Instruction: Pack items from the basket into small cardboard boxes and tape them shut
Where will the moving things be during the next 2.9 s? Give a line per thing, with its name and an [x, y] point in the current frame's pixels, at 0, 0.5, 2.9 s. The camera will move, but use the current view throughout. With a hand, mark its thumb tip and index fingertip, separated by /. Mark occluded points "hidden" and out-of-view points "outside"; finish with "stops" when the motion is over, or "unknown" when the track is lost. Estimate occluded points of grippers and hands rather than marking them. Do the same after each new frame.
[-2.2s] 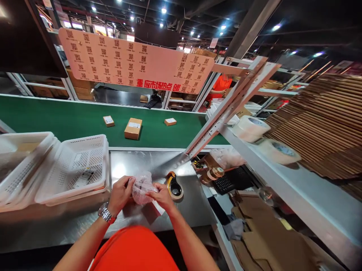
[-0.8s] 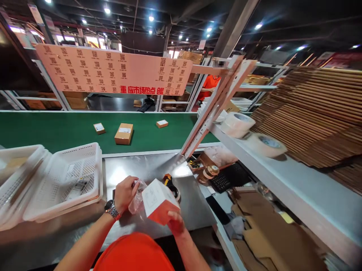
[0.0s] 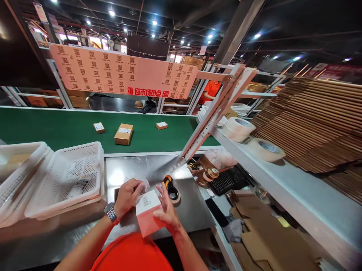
white and pink product box: [150, 212] [153, 214] [129, 215]
clear bubble wrap bag: [143, 188] [139, 196] [132, 188]
left hand: [142, 184]/[145, 187] [137, 191]/[141, 189] [122, 211]/[122, 204]
right hand: [156, 215]/[160, 184] [163, 208]/[155, 194] [148, 207]/[149, 207]

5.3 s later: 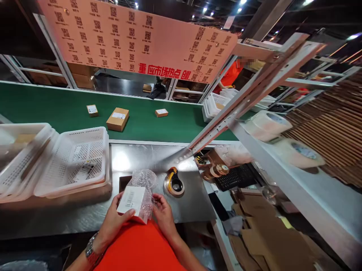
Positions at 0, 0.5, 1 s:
white and pink product box: [134, 203] [135, 205] [142, 200]
left hand: [135, 207]/[127, 194] [137, 211]/[128, 201] [142, 215]/[133, 201]

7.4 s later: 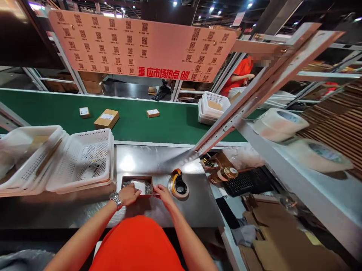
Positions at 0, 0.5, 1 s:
clear bubble wrap bag: [143, 187] [141, 188] [139, 194]
left hand: [139, 190]/[138, 195] [140, 188]/[138, 186] [138, 201]/[132, 194]

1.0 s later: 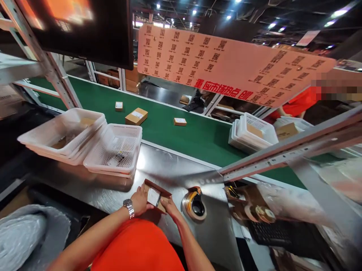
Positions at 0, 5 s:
small brown cardboard box: [156, 196] [164, 197]
left hand: [153, 205]/[148, 195] [156, 190]/[148, 203]
right hand: [160, 200]/[162, 195] [175, 184]/[177, 181]

